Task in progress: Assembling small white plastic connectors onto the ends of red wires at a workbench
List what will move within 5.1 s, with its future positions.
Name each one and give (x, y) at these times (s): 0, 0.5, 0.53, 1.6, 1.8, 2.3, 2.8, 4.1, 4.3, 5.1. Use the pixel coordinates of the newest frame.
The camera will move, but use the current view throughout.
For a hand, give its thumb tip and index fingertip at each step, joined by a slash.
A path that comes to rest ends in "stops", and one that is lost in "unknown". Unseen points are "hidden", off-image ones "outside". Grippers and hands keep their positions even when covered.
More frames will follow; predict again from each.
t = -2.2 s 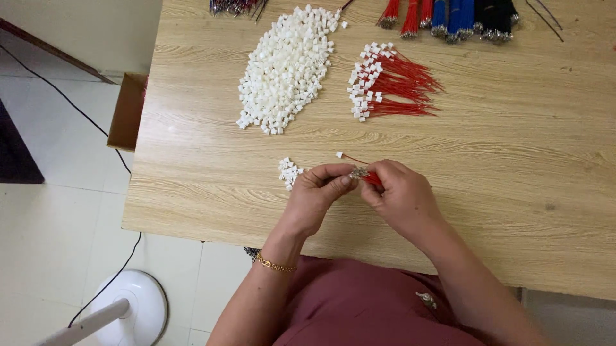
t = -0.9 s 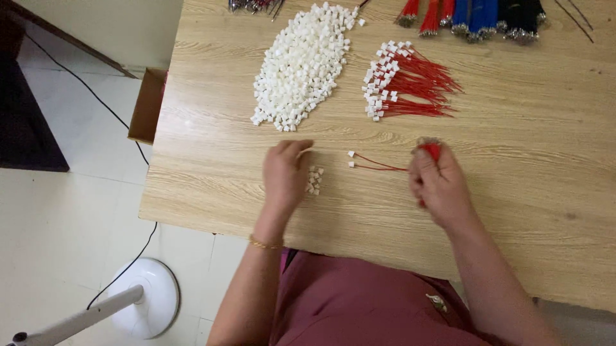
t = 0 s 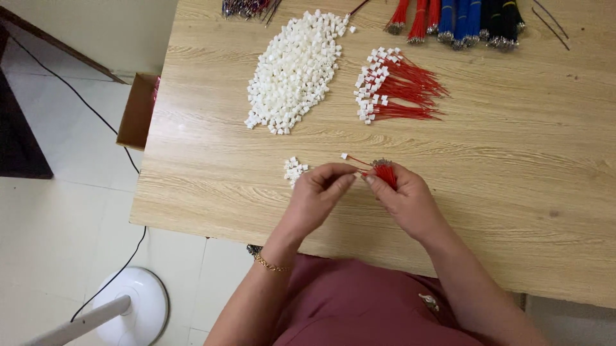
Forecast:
small white connector: (357, 175) (364, 177) (364, 177) (357, 179) (359, 177) (360, 177) (365, 176) (342, 161) stops
left hand: (352, 177)/(356, 168) (359, 179)/(363, 175) (360, 178)/(363, 175) (354, 178)/(357, 169) (355, 179)/(357, 170) (359, 181)/(361, 171) (364, 179)/(364, 168) (313, 167)/(313, 165) (316, 164)/(317, 162) (348, 172)/(356, 166)
right hand: (370, 179)/(371, 181) (370, 175)/(371, 182) (370, 176)/(371, 182) (372, 183)/(374, 183) (374, 181)/(376, 185) (374, 183)/(384, 191) (369, 177)/(375, 176) stops

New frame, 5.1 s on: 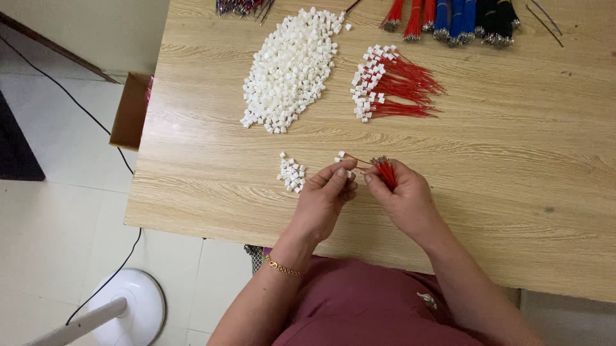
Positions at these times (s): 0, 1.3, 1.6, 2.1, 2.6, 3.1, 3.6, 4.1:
bundle of red wires: (385, 171) (371, 182) (381, 171) (411, 154) (383, 167) (377, 172) (386, 168) (382, 175)
small white connector: (348, 174) (355, 178) (349, 170) (339, 156) stops
left hand: (345, 171)/(353, 164) (355, 170)/(355, 167) (357, 163)/(356, 160) (295, 152)/(288, 140) (284, 151)/(284, 147) (357, 174)/(356, 165) (355, 177)/(356, 164) (351, 176)/(354, 165)
right hand: (371, 176)/(369, 174) (362, 186)/(369, 174) (373, 168)/(374, 166) (401, 152)/(397, 148) (373, 169)/(372, 179) (366, 171)/(367, 181) (369, 167)/(369, 172) (368, 177)/(374, 183)

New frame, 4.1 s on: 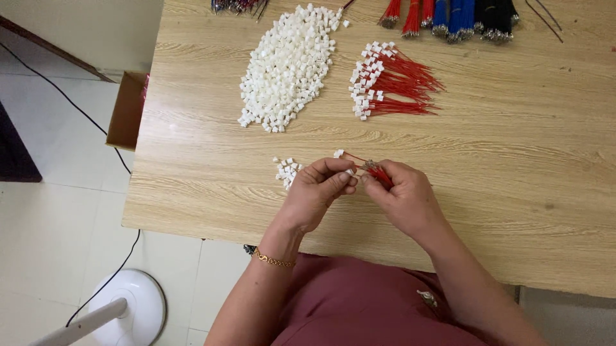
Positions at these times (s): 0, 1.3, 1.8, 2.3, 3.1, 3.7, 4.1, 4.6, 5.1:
bundle of red wires: (379, 174) (389, 162) (376, 169) (380, 171) (381, 171) (379, 176) (379, 165) (416, 150) (386, 166)
small white connector: hidden hidden (334, 163) (355, 171) (350, 173) (355, 172) (345, 164) (333, 156) (333, 156)
left hand: (347, 176)/(351, 164) (278, 165)/(280, 156) (329, 167)/(332, 158) (352, 172)/(353, 166) (345, 171)/(349, 161) (352, 175)/(355, 164) (356, 170)/(357, 161) (293, 154)/(289, 144) (288, 155)/(285, 149)
right hand: (364, 176)/(371, 183) (376, 162)/(375, 172) (359, 171)/(362, 178) (363, 174)/(365, 171) (366, 172)/(369, 177) (368, 177)/(374, 182) (373, 168)/(368, 172) (408, 148)/(401, 150) (369, 169)/(371, 173)

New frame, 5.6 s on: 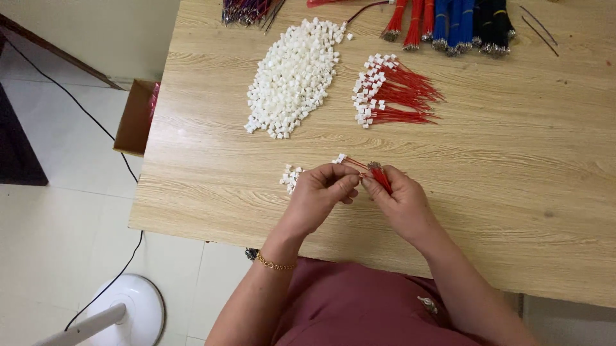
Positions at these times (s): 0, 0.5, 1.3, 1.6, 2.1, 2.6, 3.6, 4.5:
bundle of red wires: (380, 177) (384, 173) (378, 181) (375, 181) (382, 169) (391, 162) (373, 176) (380, 177)
small white connector: (360, 176) (353, 176) (356, 179) (354, 180) (363, 166) (354, 165) stops
left hand: (356, 179)/(356, 174) (349, 172)/(355, 169) (351, 176)/(357, 170) (348, 177)/(355, 172) (329, 165)/(332, 148) (308, 177)/(301, 165) (358, 175)/(357, 173) (347, 177)/(349, 167)
right hand: (366, 177)/(370, 184) (369, 177)/(370, 177) (366, 184)/(373, 185) (363, 182)/(370, 183) (373, 171)/(376, 174) (381, 154)/(377, 157) (363, 176)/(365, 184) (365, 176)/(366, 179)

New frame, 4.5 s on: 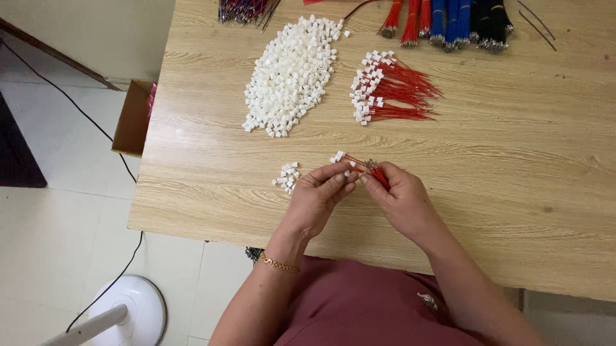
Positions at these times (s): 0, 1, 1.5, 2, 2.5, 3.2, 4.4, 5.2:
bundle of red wires: (378, 175) (373, 180) (370, 180) (407, 155) (385, 163) (378, 175) (377, 174) (385, 174)
left hand: (345, 176)/(347, 166) (350, 183)/(351, 173) (352, 182)/(354, 174) (349, 168)/(357, 165) (295, 165)/(295, 162) (357, 175)/(358, 168) (350, 177)/(358, 169) (348, 181)/(351, 166)
right hand: (363, 174)/(364, 177) (363, 183)/(370, 184) (358, 184)/(363, 181) (395, 155)/(393, 166) (372, 165)/(373, 169) (364, 175)/(364, 180) (361, 176)/(360, 177) (368, 177)/(368, 179)

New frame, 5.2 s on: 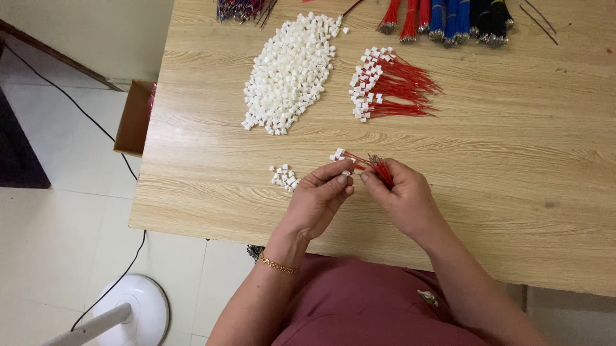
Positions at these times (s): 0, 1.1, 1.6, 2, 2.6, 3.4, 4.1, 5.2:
bundle of red wires: (382, 171) (378, 177) (377, 179) (377, 178) (383, 172) (410, 149) (386, 161) (383, 168)
left hand: (346, 178)/(348, 164) (347, 180)/(351, 169) (350, 182)/(354, 172) (348, 178)/(351, 166) (355, 174)/(357, 165) (349, 163)/(352, 157) (273, 165)/(269, 161) (355, 180)/(355, 166)
right hand: (365, 174)/(365, 177) (363, 175)/(370, 185) (366, 179)/(374, 186) (364, 176)/(371, 184) (367, 170)/(369, 179) (395, 151)/(388, 159) (375, 162)/(373, 168) (369, 172)/(369, 170)

